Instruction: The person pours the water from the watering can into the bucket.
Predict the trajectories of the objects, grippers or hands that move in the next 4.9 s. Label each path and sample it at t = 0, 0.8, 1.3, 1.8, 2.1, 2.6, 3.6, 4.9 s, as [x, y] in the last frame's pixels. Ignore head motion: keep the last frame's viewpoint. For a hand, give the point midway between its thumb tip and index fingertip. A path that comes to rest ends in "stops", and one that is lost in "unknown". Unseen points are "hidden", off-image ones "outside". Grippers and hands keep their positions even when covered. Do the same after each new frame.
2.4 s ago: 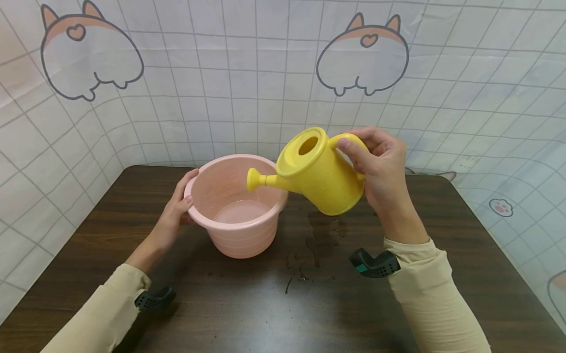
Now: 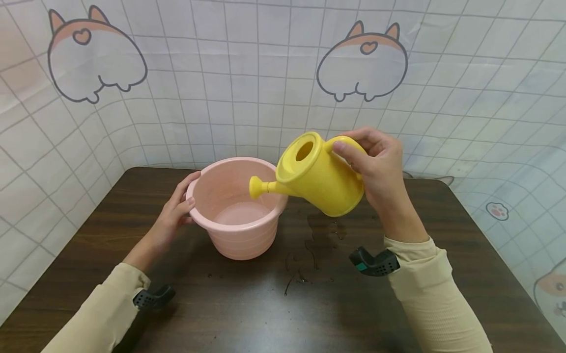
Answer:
yellow watering can: [321, 178] [323, 178] [322, 177] [317, 177] [312, 176] [318, 174] [317, 173] [314, 169]
right hand: [334, 145] [333, 145] [332, 145] [323, 145] [317, 145] [323, 143] [320, 140] [313, 135]

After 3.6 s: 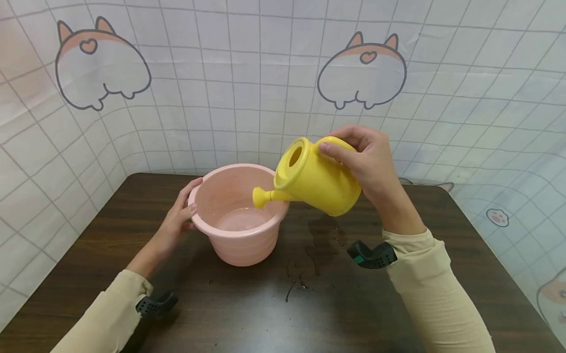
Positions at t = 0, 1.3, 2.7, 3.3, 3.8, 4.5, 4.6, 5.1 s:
right hand: [321, 147] [314, 142] [315, 137] [315, 139] [315, 139] [313, 140] stops

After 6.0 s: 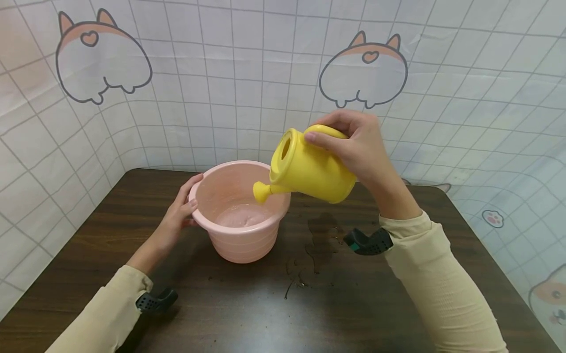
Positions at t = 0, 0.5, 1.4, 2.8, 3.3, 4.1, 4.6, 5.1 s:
yellow watering can: [313, 168] [310, 165] [307, 163] [307, 164] [306, 165] [314, 170] [320, 181] [326, 188]
right hand: [307, 136] [297, 134] [293, 132] [293, 132] [294, 134] [308, 138] [328, 153] [345, 162]

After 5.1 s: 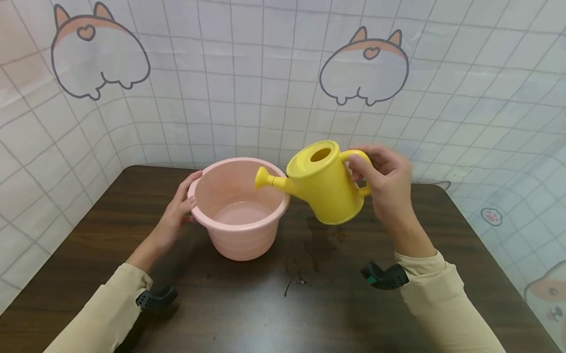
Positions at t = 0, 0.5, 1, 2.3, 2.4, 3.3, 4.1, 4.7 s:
yellow watering can: [327, 185] [330, 186] [333, 186] [346, 186] [347, 186] [354, 186] [353, 194] [347, 204]
right hand: [346, 159] [355, 160] [360, 160] [375, 163] [376, 163] [382, 166] [379, 177] [371, 188]

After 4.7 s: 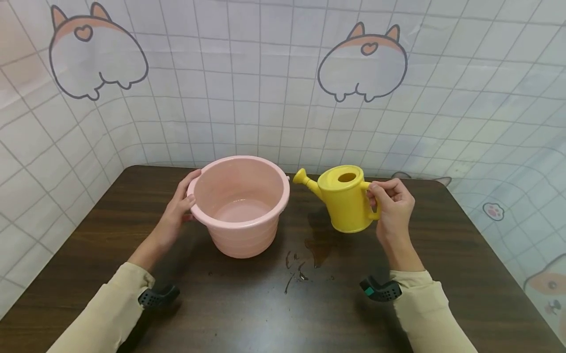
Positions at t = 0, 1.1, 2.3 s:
yellow watering can: [346, 201] [335, 206] [334, 211]
right hand: [369, 185] [359, 195] [363, 195]

